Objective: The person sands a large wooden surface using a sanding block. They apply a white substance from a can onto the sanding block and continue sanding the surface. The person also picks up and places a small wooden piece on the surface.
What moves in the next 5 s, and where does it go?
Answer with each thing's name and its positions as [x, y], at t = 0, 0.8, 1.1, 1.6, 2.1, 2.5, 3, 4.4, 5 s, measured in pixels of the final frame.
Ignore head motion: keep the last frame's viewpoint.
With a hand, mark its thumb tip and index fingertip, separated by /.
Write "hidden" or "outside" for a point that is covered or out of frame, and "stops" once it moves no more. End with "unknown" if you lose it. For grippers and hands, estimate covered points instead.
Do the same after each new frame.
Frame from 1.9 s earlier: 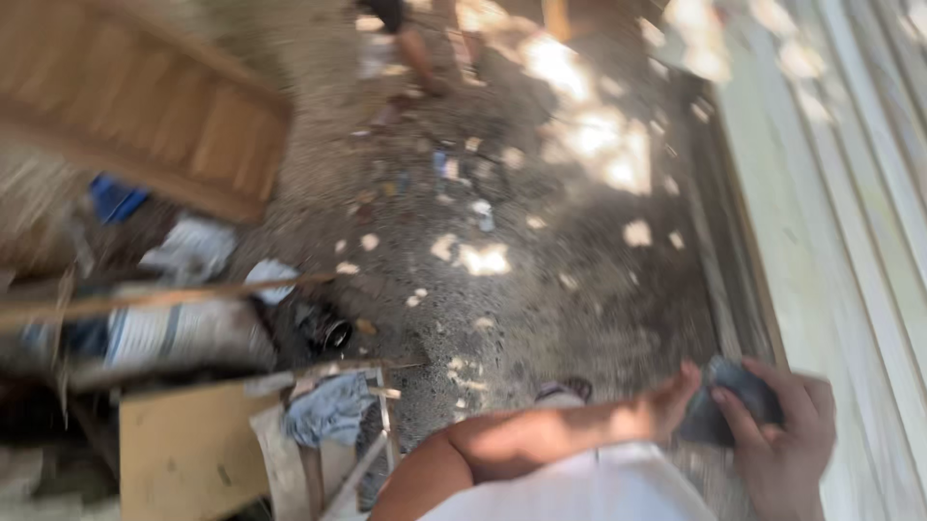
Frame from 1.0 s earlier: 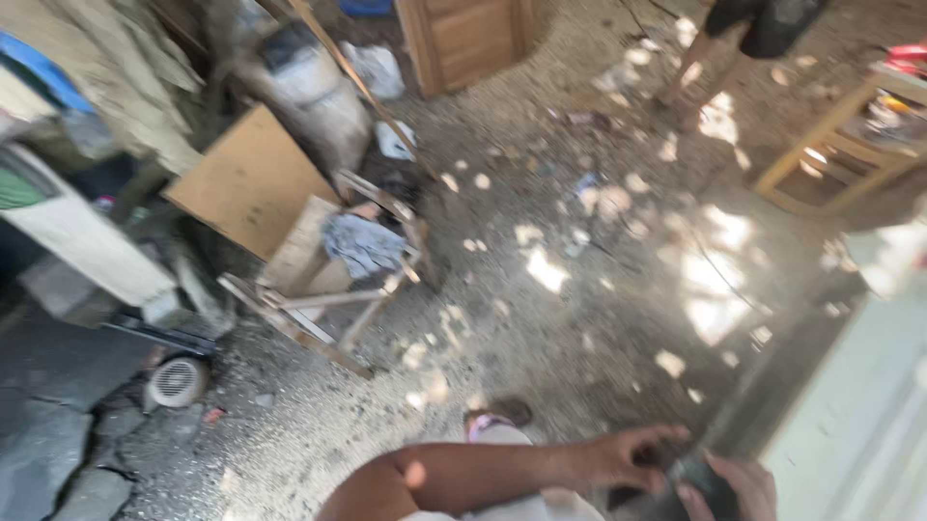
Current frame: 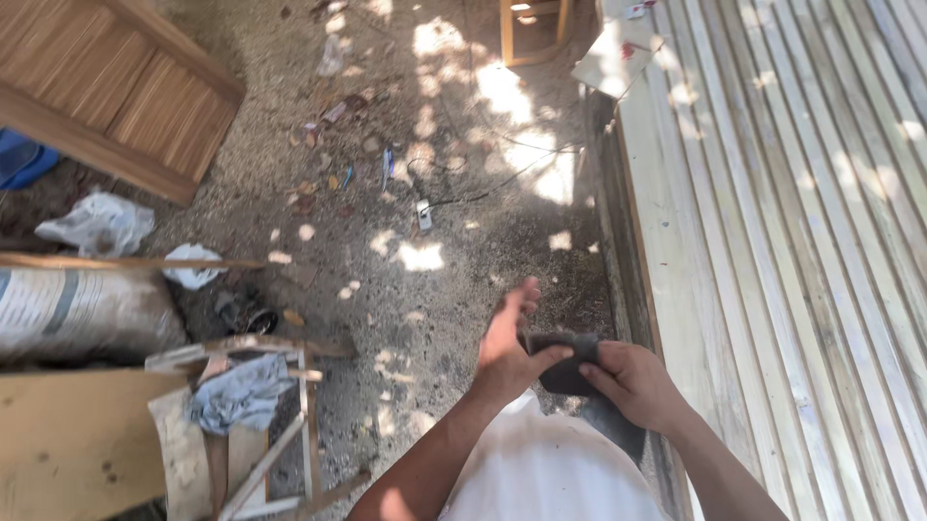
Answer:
wide dark metal scraper blade: [568, 362] [645, 353] [620, 343] [639, 324] [691, 303] [753, 349] outside outside [700, 343]
smaller dark metal scraper blade: [616, 426] [664, 434] [635, 414] [669, 399] [657, 409] [649, 416] hidden hidden [626, 372]
open blue can of putty: hidden hidden hidden hidden outside outside outside outside [828, 395]
long putty knife with dark handle: hidden hidden hidden hidden hidden outside outside outside [803, 408]
left hand: [568, 355]/[543, 303] [552, 260]/[600, 226] [645, 333]/[653, 323] [590, 287]/[590, 288] [600, 314]/[639, 263] [719, 338]/[752, 366] outside outside [693, 338]/[700, 337]
right hand: [582, 374]/[583, 373] [664, 365]/[664, 366] [638, 356]/[641, 353] [663, 333]/[670, 346] [716, 334]/[694, 323] [731, 408]/[700, 390] outside outside [729, 396]/[796, 382]

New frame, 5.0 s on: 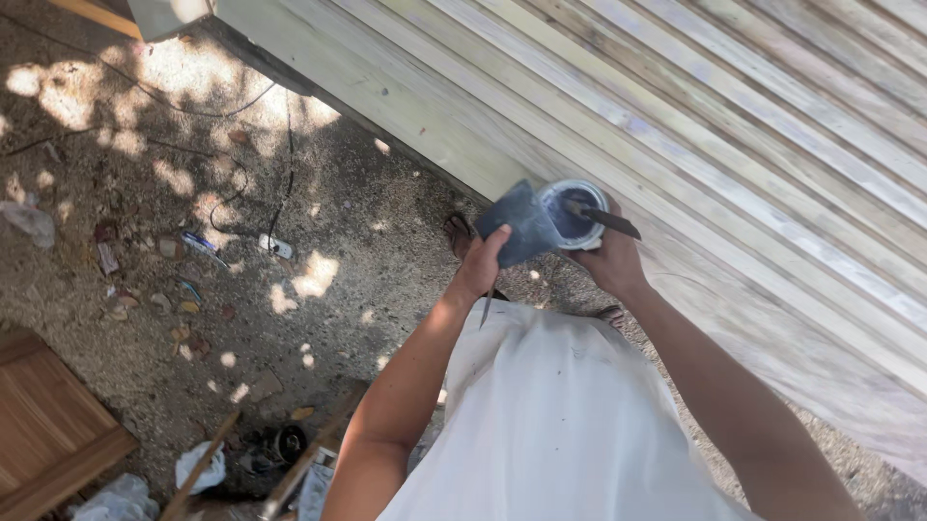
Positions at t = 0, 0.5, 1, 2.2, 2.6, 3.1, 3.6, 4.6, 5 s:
wide dark metal scraper blade: [516, 226] [438, 143] [434, 122] [465, 99] [476, 108] [475, 104] [460, 115] [237, 121] [204, 98]
smaller dark metal scraper blade: [487, 304] [448, 260] [405, 210] [418, 189] [417, 192] [418, 187] [411, 203] [333, 197] [240, 74]
open blue can of putty: [574, 216] [550, 150] stops
long putty knife with dark handle: [604, 219] [531, 120] hidden [643, 150] [598, 170] [576, 153] [597, 143] [694, 127] [694, 127]
left hand: [504, 230]/[515, 219] [429, 153]/[441, 146] [425, 129]/[440, 124] [452, 88]/[460, 113] [454, 87]/[484, 114] [442, 79]/[481, 101] [430, 97]/[465, 112] [199, 138]/[238, 122] [168, 116]/[215, 115]
right hand: [559, 255]/[590, 197] [565, 103]/[559, 79] [520, 92]/[535, 97] [658, 155]/[659, 137] [615, 159]/[614, 145] [582, 141]/[559, 120] [596, 119]/[565, 106] [325, 187]/[331, 176] [242, 77]/[235, 55]

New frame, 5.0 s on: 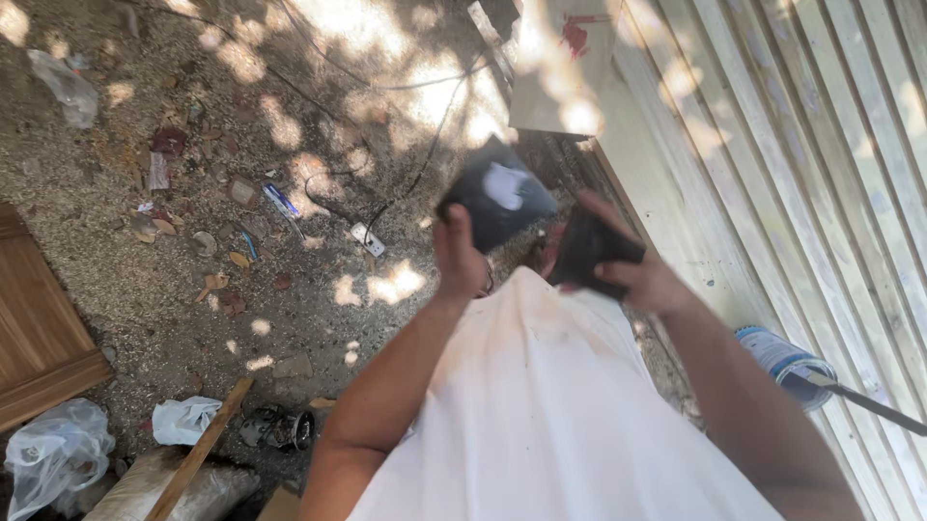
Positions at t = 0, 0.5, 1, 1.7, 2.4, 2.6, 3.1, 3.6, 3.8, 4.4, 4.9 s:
wide dark metal scraper blade: [495, 195] [411, 184] [425, 159] [509, 124] [771, 434] [750, 496] outside outside outside outside outside
smaller dark metal scraper blade: [594, 253] [597, 95] [579, 88] [667, 132] outside outside outside outside outside outside outside
left hand: [455, 217]/[481, 199] [372, 235]/[388, 219] [390, 206]/[410, 201] [437, 162]/[463, 145] [735, 352]/[743, 354] [738, 426]/[735, 423] outside outside outside outside outside/[783, 516]
right hand: [607, 279]/[588, 204] [606, 96]/[588, 73] [594, 95]/[577, 73] [681, 130]/[653, 105] outside/[766, 506] outside outside outside outside outside outside

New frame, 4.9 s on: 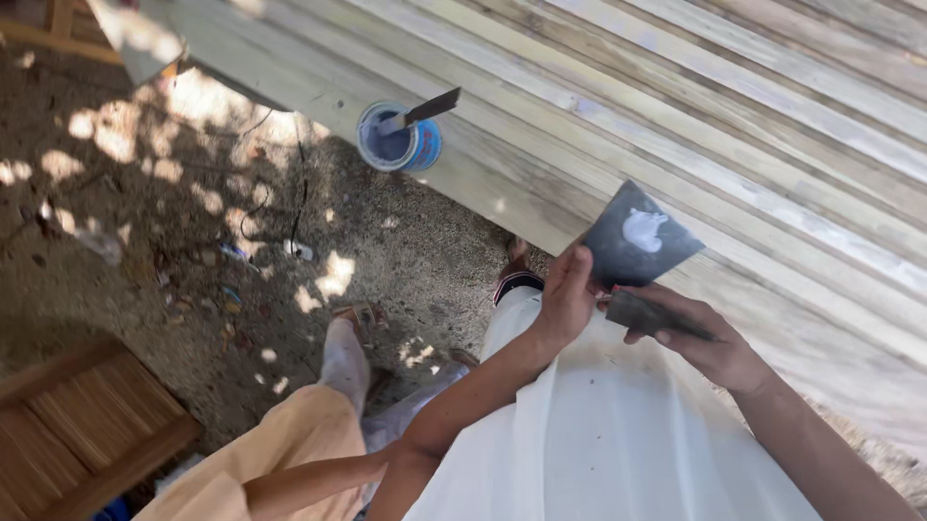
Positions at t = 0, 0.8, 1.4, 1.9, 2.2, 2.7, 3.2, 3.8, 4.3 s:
wide dark metal scraper blade: [637, 237] [478, 234] [472, 234] [447, 243] [461, 261] [451, 262] [435, 281] [413, 270] [404, 260]
smaller dark metal scraper blade: [655, 316] [550, 250] [550, 210] [522, 219] [519, 206] [498, 218] [519, 204] [516, 239] [521, 238]
left hand: [578, 252]/[609, 235] [480, 219]/[510, 223] [475, 218]/[503, 227] [460, 238]/[488, 248] [463, 246]/[492, 248] [457, 256]/[479, 251] [441, 270]/[457, 247] [446, 263]/[449, 224] [439, 261]/[438, 222]
right hand: [660, 333]/[624, 290] [545, 258]/[522, 225] [562, 249]/[516, 228] [544, 248]/[502, 239] [526, 247]/[488, 233] [516, 257]/[475, 244] [539, 237]/[499, 225] [542, 246]/[481, 223] [540, 252]/[487, 234]

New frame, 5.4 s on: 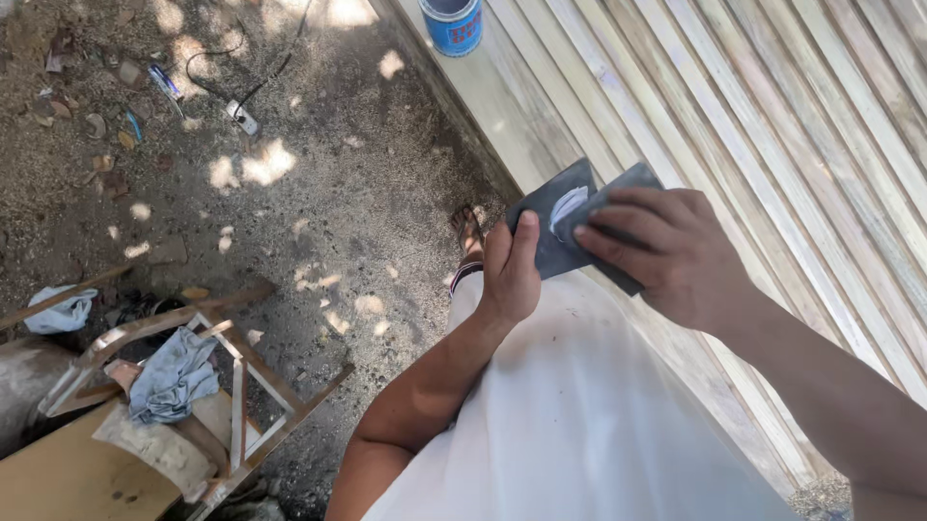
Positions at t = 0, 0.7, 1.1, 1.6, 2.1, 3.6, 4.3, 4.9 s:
wide dark metal scraper blade: [556, 220] [558, 227] [565, 239] [577, 225] [575, 228] [541, 238] [528, 232] [545, 211]
smaller dark metal scraper blade: [614, 224] [622, 222] [620, 220] [630, 243] [626, 258] [610, 245] [639, 236] [569, 268]
left hand: [529, 219]/[541, 247] [530, 221]/[563, 224] [525, 226]/[555, 217] [556, 245]/[567, 201] [562, 248]/[573, 206] [514, 222]/[537, 241] [483, 225]/[509, 215] [525, 233]/[533, 189]
right hand: [620, 265]/[591, 237] [609, 260]/[595, 233] [604, 252]/[602, 233] [634, 266]/[632, 208] [623, 260]/[600, 222] [606, 278]/[585, 254] [632, 258]/[623, 230] [566, 271]/[559, 230]

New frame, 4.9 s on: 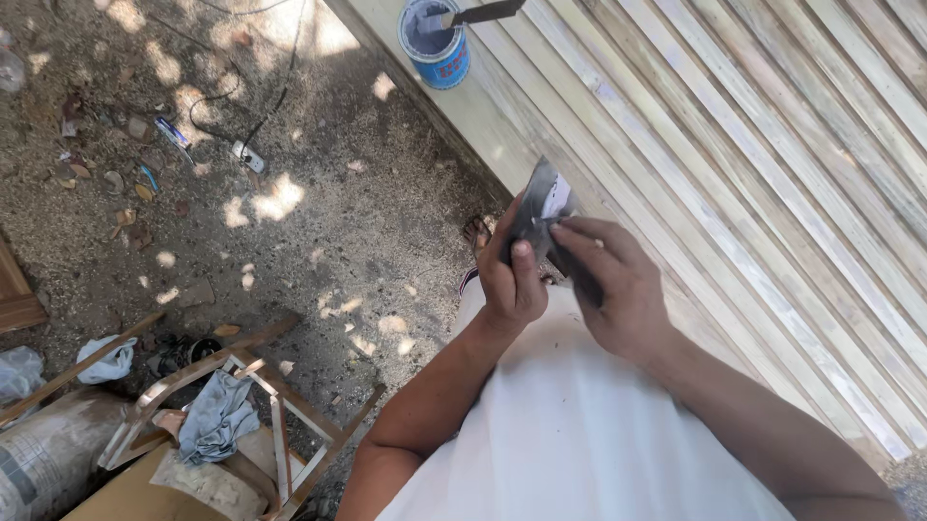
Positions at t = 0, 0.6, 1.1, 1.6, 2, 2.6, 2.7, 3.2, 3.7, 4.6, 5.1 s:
wide dark metal scraper blade: [539, 211] [517, 198] [545, 214] [554, 218] [559, 222] [561, 222] [569, 218] [564, 216] [561, 212] [587, 175] [584, 191]
smaller dark metal scraper blade: [574, 266] [634, 205] [636, 165] [659, 195] [679, 211] [677, 237] [676, 236] [671, 242] [660, 219] [657, 246] [661, 240]
left hand: [521, 238]/[524, 190] [485, 187]/[504, 187] [537, 190]/[543, 198] [547, 194]/[549, 188] [557, 194]/[551, 205] [564, 191]/[559, 206] [567, 191]/[562, 204] [560, 185]/[563, 197] [554, 179]/[560, 188] [572, 160]/[571, 173] [580, 172]/[576, 185]
right hand: [573, 269]/[554, 230] [630, 224]/[628, 198] [642, 180]/[644, 156] [669, 205]/[669, 184] [676, 227]/[691, 200] [669, 246]/[683, 223] [665, 247]/[676, 223] [665, 250]/[672, 231] [651, 233]/[662, 206] [644, 256]/[665, 233] [656, 248]/[671, 227]

